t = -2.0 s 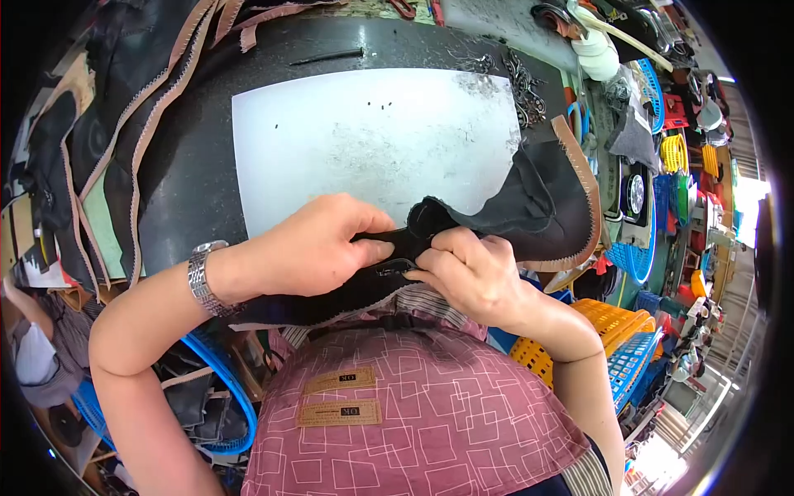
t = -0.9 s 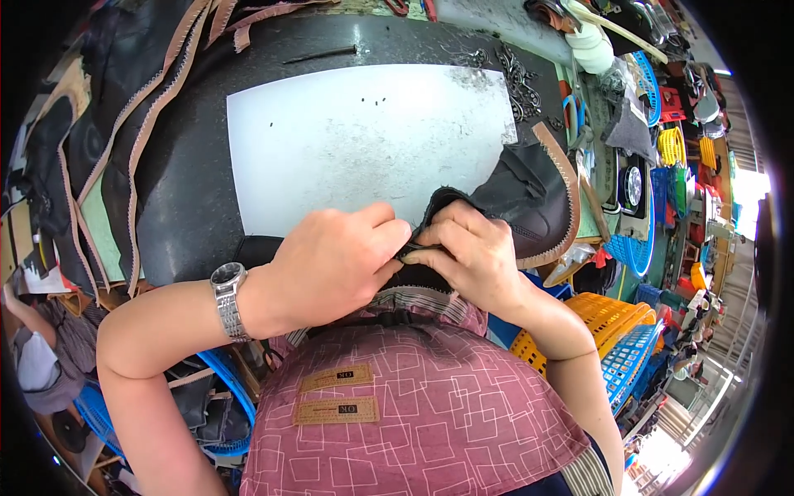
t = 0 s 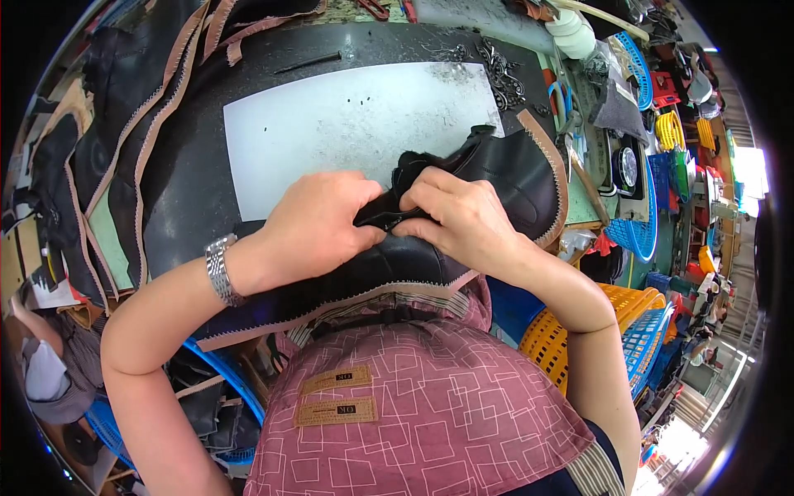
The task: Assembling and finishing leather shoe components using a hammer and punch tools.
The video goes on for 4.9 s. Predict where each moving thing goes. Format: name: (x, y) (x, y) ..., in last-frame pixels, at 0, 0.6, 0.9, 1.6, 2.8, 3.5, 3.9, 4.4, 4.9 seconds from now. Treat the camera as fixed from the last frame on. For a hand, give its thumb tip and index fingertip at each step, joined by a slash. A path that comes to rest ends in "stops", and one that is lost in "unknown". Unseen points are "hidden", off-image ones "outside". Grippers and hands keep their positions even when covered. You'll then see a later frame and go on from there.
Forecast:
black leather boot upper with tan trim: (403, 242) (406, 229) (400, 229) (412, 237) (434, 224) (366, 187) (348, 181) (340, 175) (341, 175)
cobbler's hammer with wooden handle: (579, 167) (579, 167) (579, 167) (579, 167) (579, 167) (592, 155) (460, 204) (453, 260) (444, 252)
left hand: (377, 236)/(365, 214) (372, 253)/(370, 229) (369, 254)/(371, 229) (378, 282)/(375, 252) (374, 295)/(379, 274) (337, 234)/(358, 215) (339, 246)/(353, 225) (341, 252)/(350, 227) (340, 243)/(347, 227)
right hand: (406, 227)/(411, 204) (400, 249)/(405, 231) (398, 254)/(402, 235) (405, 263)/(394, 211) (428, 291)/(429, 263) (585, 153)/(589, 143) (434, 235)/(428, 216) (462, 252)/(451, 238) (448, 242)/(442, 230)

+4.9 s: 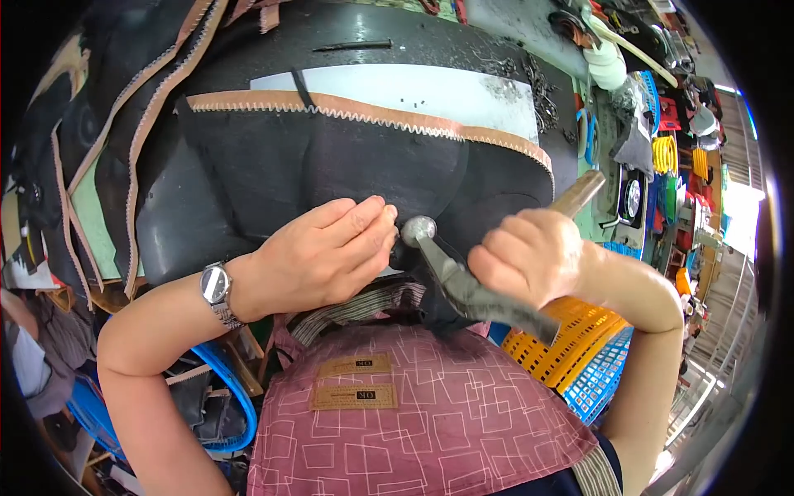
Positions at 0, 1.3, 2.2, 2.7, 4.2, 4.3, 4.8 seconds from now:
black leather boot upper with tan trim: (378, 176) (364, 166) (368, 173) (357, 163) (353, 171) (350, 171) (327, 163)
cobbler's hammer with wooden handle: (496, 283) (464, 233) (506, 220) (453, 264) (448, 241) (446, 265) (440, 241)
left hand: (370, 249)/(381, 234) (350, 254)/(355, 233) (346, 243)/(365, 218) (349, 247)/(355, 224) (349, 241)/(351, 228) (353, 239)/(359, 226) (354, 247)/(354, 229)
right hand: (486, 264)/(487, 254) (436, 228)/(434, 208) (465, 227)/(458, 218) (437, 258)/(431, 238) (424, 245)/(418, 206) (445, 255)/(432, 220) (428, 234)/(420, 201)

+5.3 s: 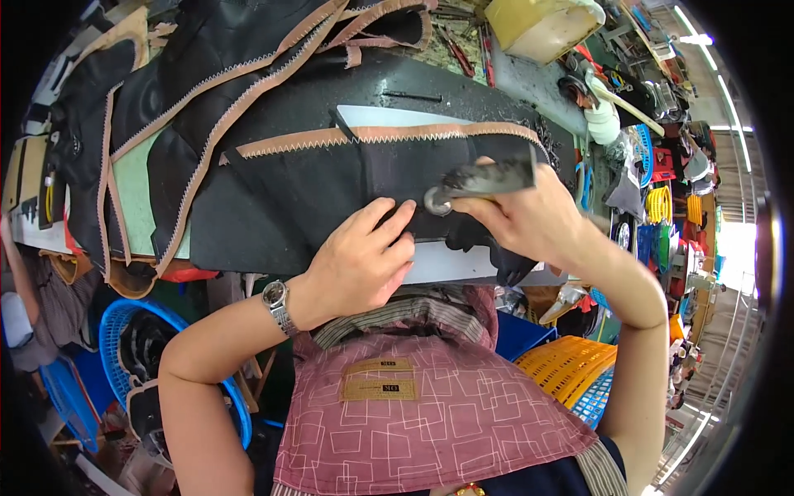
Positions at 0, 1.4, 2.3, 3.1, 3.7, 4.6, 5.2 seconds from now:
black leather boot upper with tan trim: (397, 184) (504, 179) (71, 147) (94, 124) stops
black leather boot upper with tan trim: (205, 52) (205, 52) (205, 52) (469, 181) (402, 198) (394, 195) (423, 213)
cobbler's hammer with wooden handle: (490, 182) (595, 260) (584, 237) (649, 223) (482, 223) (557, 210) (526, 212)
thin metal punch: (413, 97) (413, 97) (413, 97) (413, 97) (413, 97) (413, 97) (416, 137)
left hand: (401, 268)/(407, 244) (453, 154)/(469, 129) (42, 154)/(38, 135) (460, 261)/(485, 232) (420, 269)/(434, 241) (419, 269)/(441, 225) (400, 67)/(402, 63)
right hand: (462, 209)/(464, 194) (586, 241)/(596, 226) (575, 227)/(583, 213) (644, 231)/(648, 217) (488, 223)/(489, 209) (538, 226)/(552, 188) (513, 232)/(510, 218)

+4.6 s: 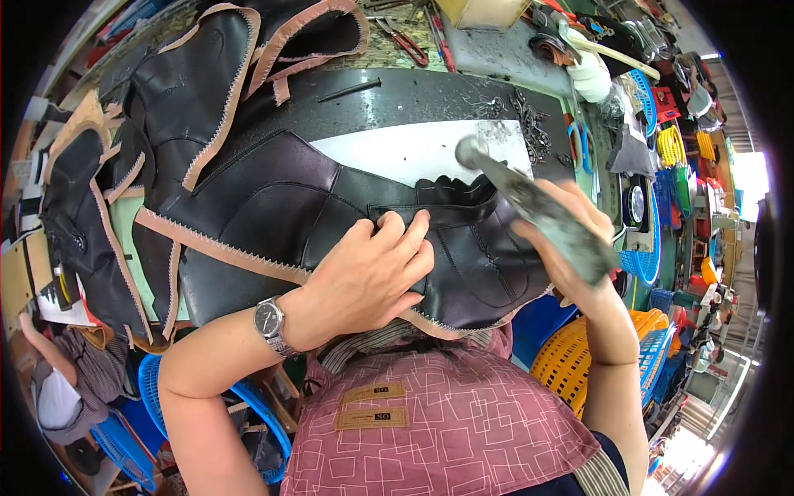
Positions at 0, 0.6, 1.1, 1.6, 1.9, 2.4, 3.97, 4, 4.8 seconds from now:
black leather boot upper with tan trim: (360, 229) (386, 245) stops
cobbler's hammer with wooden handle: (540, 211) (503, 217) (499, 243) (516, 211) (508, 229) (507, 221) (465, 240) (463, 240) (529, 203)
thin metal punch: (351, 89) (362, 144) (373, 194) (389, 195) (377, 187) (380, 194) (339, 193) (338, 193) (349, 192)
left hand: (406, 294)/(418, 247) (346, 82)/(348, 78) (397, 204)/(393, 199) (404, 207)/(395, 205) (397, 191)/(389, 196) (399, 203)/(388, 202) (352, 187)/(350, 192) (348, 187)/(348, 192) (364, 190)/(355, 195)
right hand: (522, 231)/(528, 188) (492, 245)/(490, 226) (491, 261)/(493, 241) (527, 243)/(522, 217) (500, 260)/(501, 232) (508, 260)/(504, 227) (472, 260)/(472, 244) (470, 262)/(473, 252) (513, 239)/(508, 214)

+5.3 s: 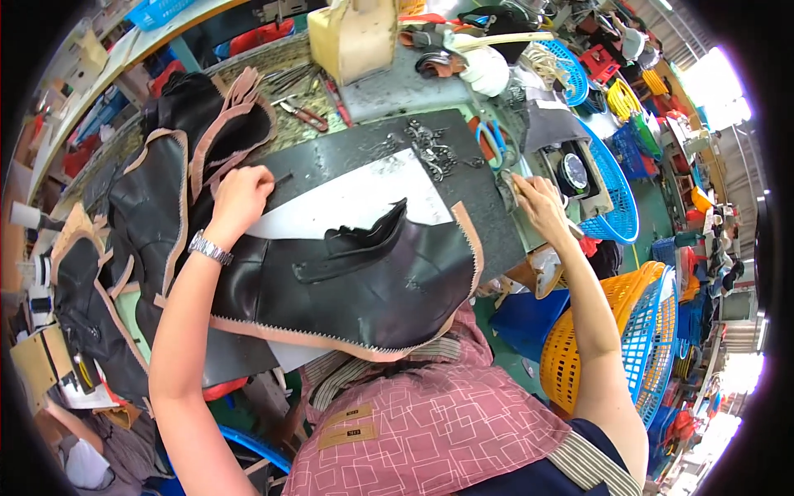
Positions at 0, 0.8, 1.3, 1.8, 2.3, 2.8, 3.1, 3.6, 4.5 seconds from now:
black leather boot upper with tan trim: (335, 283) (335, 283) (335, 283) (335, 283) (335, 283) (335, 283) (335, 283) (335, 283) (328, 338)
small metal buckle ornament: hidden (479, 167) (397, 276) (373, 277) (371, 274) (383, 297) (383, 301) (363, 303) (375, 335)
left hand: (271, 186)/(269, 185) (406, 251)/(401, 222) (389, 271)/(381, 245) (369, 266)/(390, 258) (372, 286)/(359, 278) (374, 294)/(367, 290) (374, 293)/(378, 285) (322, 270)/(310, 236) (341, 335)/(347, 318)
right hand: (521, 199)/(515, 175) (477, 164)/(483, 154) (404, 271)/(411, 260) (381, 287)/(379, 258) (378, 269)/(381, 236) (396, 314)/(391, 309) (391, 316)/(392, 317) (375, 311)/(372, 297) (390, 333)/(388, 316)

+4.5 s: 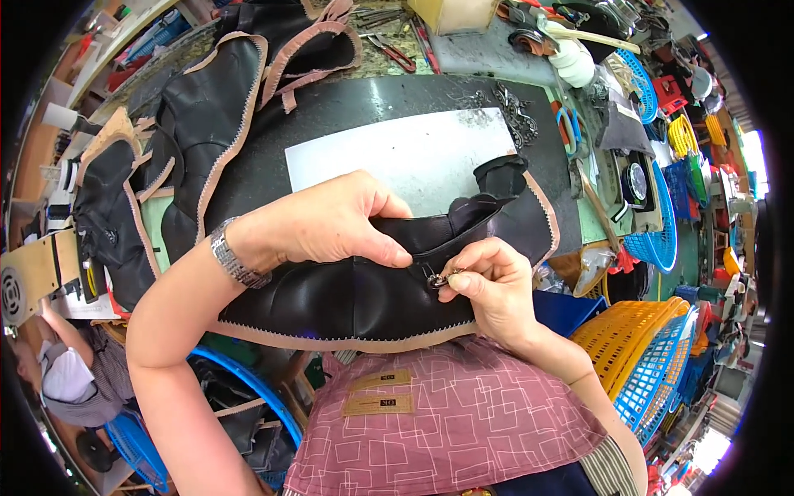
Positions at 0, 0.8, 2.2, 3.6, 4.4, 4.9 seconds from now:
black leather boot upper with tan trim: (385, 273) (423, 279) (448, 274) (454, 275) (451, 272) (447, 270)
small metal buckle ornament: (438, 280) (446, 290) (447, 287) (455, 292) (441, 286) (440, 289)
left hand: (407, 270)/(413, 255) (425, 282)/(428, 269) (442, 301)/(432, 287) (451, 304)/(430, 295) (435, 297)/(417, 288) (428, 296)/(411, 284)

